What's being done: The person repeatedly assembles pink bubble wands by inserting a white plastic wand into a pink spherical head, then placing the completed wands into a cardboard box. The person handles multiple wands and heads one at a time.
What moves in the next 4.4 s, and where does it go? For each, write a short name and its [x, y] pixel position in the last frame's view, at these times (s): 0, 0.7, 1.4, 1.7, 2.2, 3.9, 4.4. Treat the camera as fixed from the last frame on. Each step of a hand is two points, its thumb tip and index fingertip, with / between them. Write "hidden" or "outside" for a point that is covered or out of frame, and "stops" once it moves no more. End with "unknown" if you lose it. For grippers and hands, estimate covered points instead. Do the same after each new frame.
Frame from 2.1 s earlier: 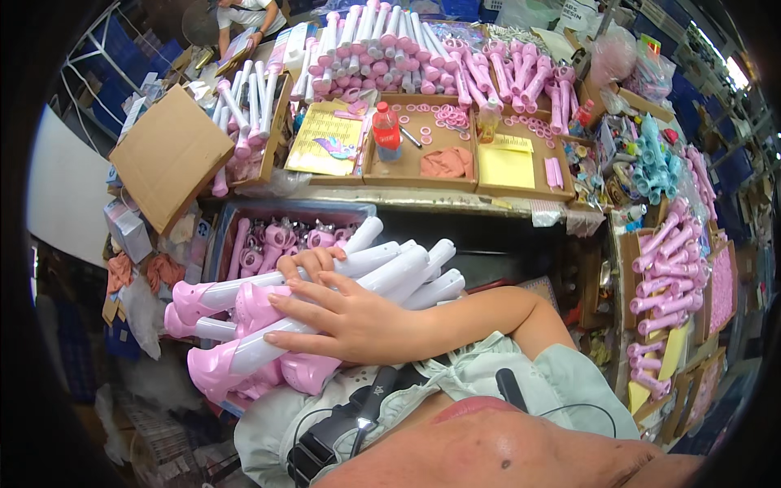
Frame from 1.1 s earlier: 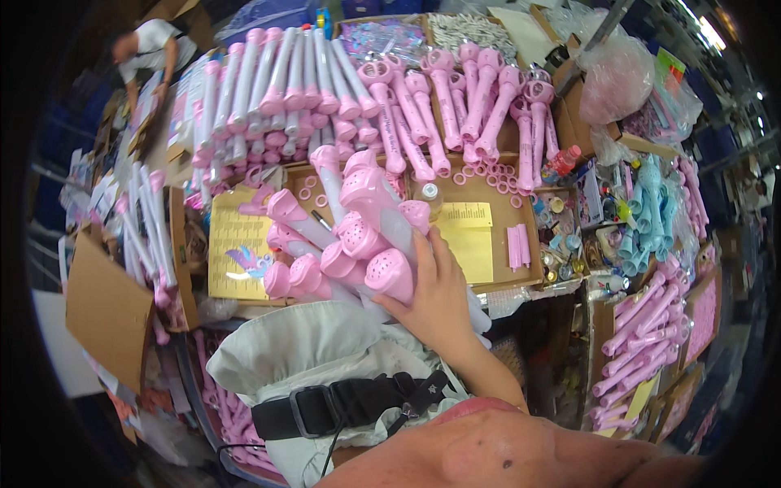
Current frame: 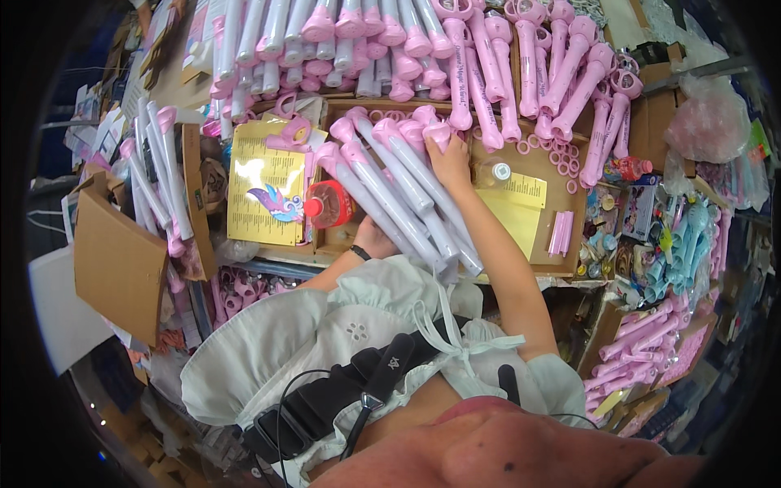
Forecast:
white wand with pink head: hidden [469, 166] [473, 160] [470, 161] [372, 279] [371, 303] [364, 292]
left hand: [377, 201]/[399, 201] [368, 241]/[378, 236] [323, 259]/[333, 253] [325, 260]/[340, 253] [302, 290]/[259, 237] [250, 300]/[284, 297] [237, 289]/[264, 280]
right hand: [425, 140]/[450, 131] [506, 193]/[515, 183] [499, 197]/[506, 187] [505, 228]/[514, 211] [504, 260]/[473, 257] [490, 270]/[488, 251] [484, 266]/[487, 243]

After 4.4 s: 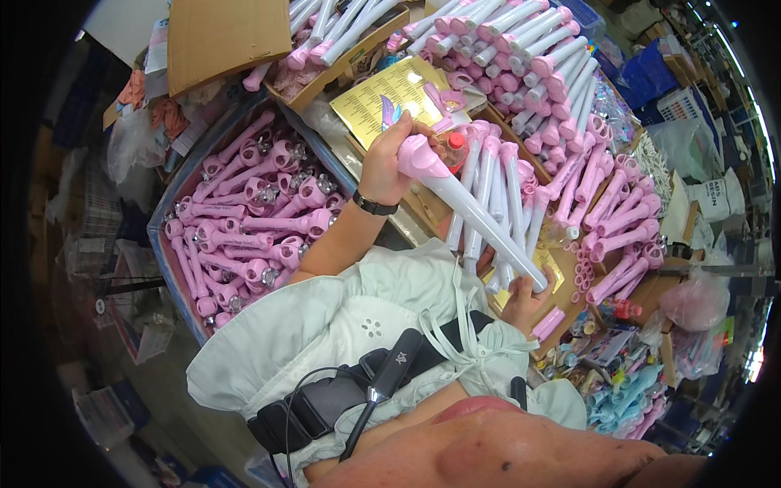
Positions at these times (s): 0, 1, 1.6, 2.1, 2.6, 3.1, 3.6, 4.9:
white wand with pink head: [472, 213] [482, 250] [459, 240] [446, 212] [462, 222] [576, 134] [588, 119] [585, 115]
left hand: [400, 114]/[432, 131] [407, 238]/[498, 142] [446, 198]/[474, 177] [365, 135]/[378, 121] [369, 151]/[377, 144] [398, 134]/[409, 124] [384, 166]/[393, 158] [454, 172]/[475, 142]
right hand: [530, 277]/[535, 267] [474, 236]/[462, 249] [502, 246]/[484, 259] [481, 274]/[483, 251] [484, 269]/[480, 247] [555, 178]/[556, 176] [568, 134]/[583, 143] [502, 253]/[471, 253]

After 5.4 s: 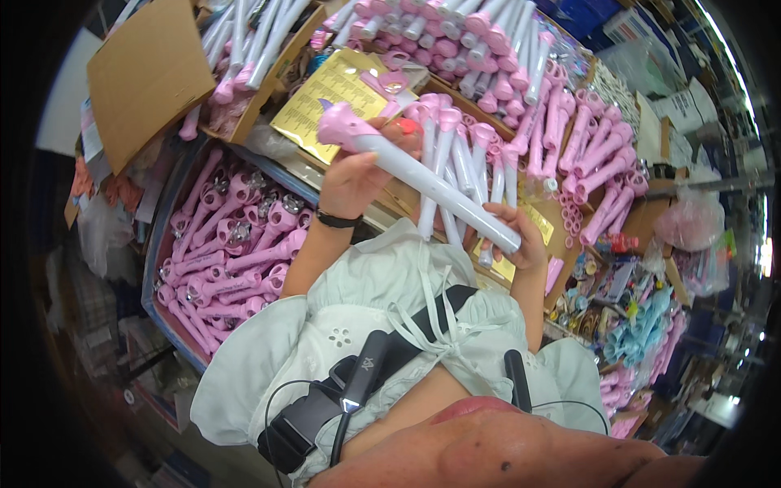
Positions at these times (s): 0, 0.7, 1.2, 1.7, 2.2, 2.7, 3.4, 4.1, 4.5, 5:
white wand with pink head: [421, 179] [415, 175] [416, 196] [427, 207] [427, 206] [429, 210] [415, 216] [306, 175] [414, 213] [411, 228]
left hand: [370, 159]/[383, 118] [387, 154]/[391, 123] [372, 136]/[382, 118] [355, 132]/[402, 128] [378, 176]/[400, 141] [369, 156]/[400, 142] [349, 164]/[366, 151] [274, 130]/[282, 93] [435, 211]/[441, 175] [444, 213]/[460, 188]
right hand: [523, 208]/[483, 208] [458, 249]/[461, 228] [454, 254]/[461, 240] [468, 282]/[462, 271] [472, 272]/[473, 260] [471, 271]/[474, 261] [467, 273]/[468, 261] [513, 250]/[513, 249] [461, 288]/[469, 275] [515, 290]/[517, 287]

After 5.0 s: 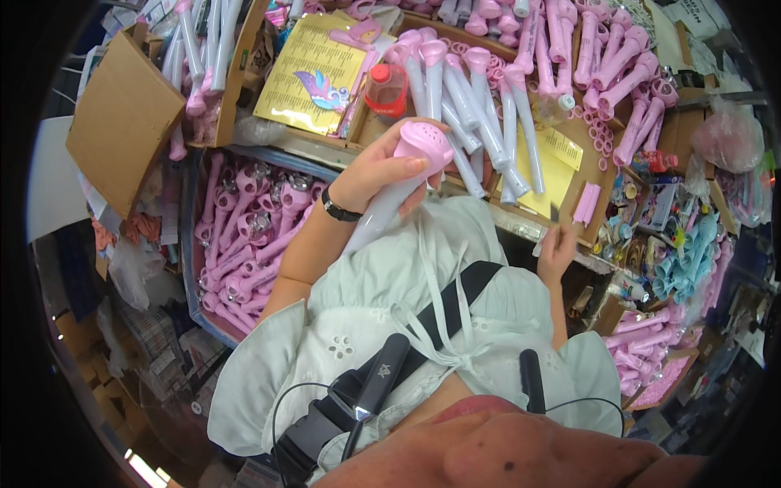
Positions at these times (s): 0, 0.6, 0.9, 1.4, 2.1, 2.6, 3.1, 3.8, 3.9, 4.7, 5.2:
white wand with pink head: [393, 189] [384, 205] [389, 204] [390, 197] [392, 192] [392, 196] [394, 191] [397, 169] [404, 169] [421, 204] [409, 180]
slim metal craft knife: [555, 222] [458, 161] [459, 175] [457, 165] [465, 151] [458, 166] [479, 152] hidden hidden hidden hidden
flat blade with yellowish handle: hidden hidden hidden hidden hidden hidden hidden hidden hidden [573, 205] [458, 184]
left hand: [423, 164]/[445, 128] [416, 181]/[430, 132] [419, 180]/[433, 131] [422, 172]/[433, 128] [428, 167]/[435, 124] [429, 170]/[435, 125] [428, 165]/[436, 123] [424, 180]/[426, 133] [428, 186]/[430, 139] [441, 269]/[460, 179] [424, 206]/[411, 121]
right hand: [548, 228]/[549, 225] [456, 174]/[456, 162] [460, 169]/[464, 160] [460, 170]/[463, 159] [463, 165]/[464, 152] [458, 166]/[462, 153] [476, 154]/[479, 142] [515, 238]/[519, 232] [509, 230]/[512, 225] [572, 214]/[574, 206] [468, 193]/[457, 185]

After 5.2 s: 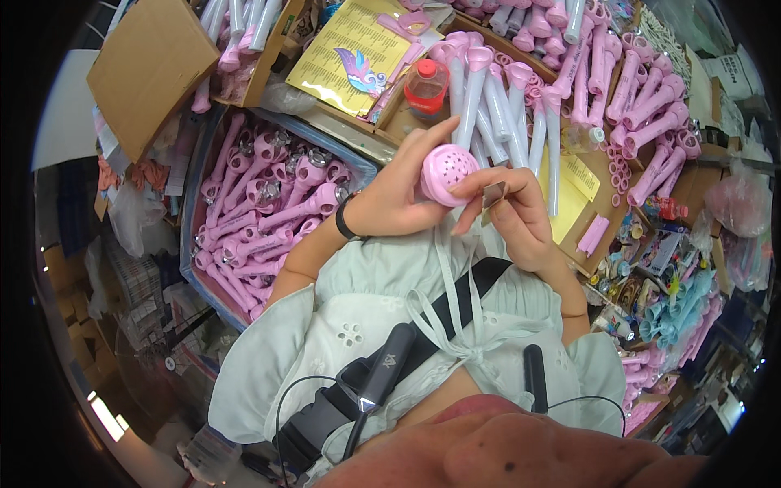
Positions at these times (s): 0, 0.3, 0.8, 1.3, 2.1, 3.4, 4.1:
white wand with pink head: [442, 181] [421, 169] [404, 219] [407, 229] [412, 229] [414, 228] [428, 175]
flat blade with yellowish handle: [494, 195] [497, 198] [502, 217] [472, 243] [478, 234] [536, 187] hidden
left hand: [451, 208]/[455, 123] [439, 215]/[441, 138] [428, 263]/[433, 195] [421, 271]/[425, 204] [418, 271]/[428, 204] [414, 269]/[424, 204] [412, 190]/[420, 135]
right hand: [502, 206]/[493, 196] [497, 200]/[490, 188] [490, 221]/[502, 209] [475, 243]/[492, 236] [478, 236]/[496, 229] [536, 195]/[542, 190] [509, 235]/[511, 234]

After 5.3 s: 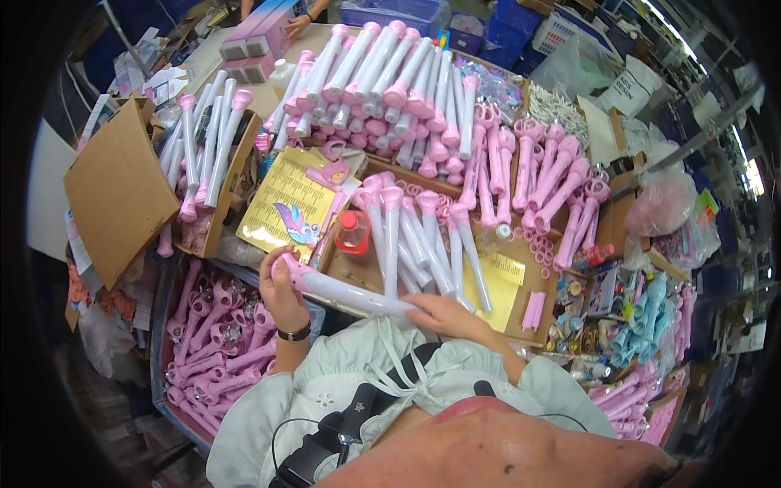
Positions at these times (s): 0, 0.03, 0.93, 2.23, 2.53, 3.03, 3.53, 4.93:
white wand with pink head: [348, 294] [349, 293] [461, 93] [456, 112] stops
white wand with pink head: hidden hidden [393, 244] [408, 242] [364, 276] [362, 273] [361, 273] [358, 291]
left hand: [276, 256]/[279, 244] [282, 256]/[287, 244] [251, 281]/[256, 270] [343, 275]/[346, 257] [341, 264]/[340, 220] [328, 276]/[329, 241] [299, 269]/[306, 239] [321, 278]/[293, 250]
right hand: [408, 316]/[402, 303] [411, 316]/[404, 304] [450, 122]/[464, 114] [421, 299]/[418, 266] [449, 324]/[408, 304] [488, 274]/[448, 256] [468, 287]/[441, 260] [439, 289]/[432, 315]

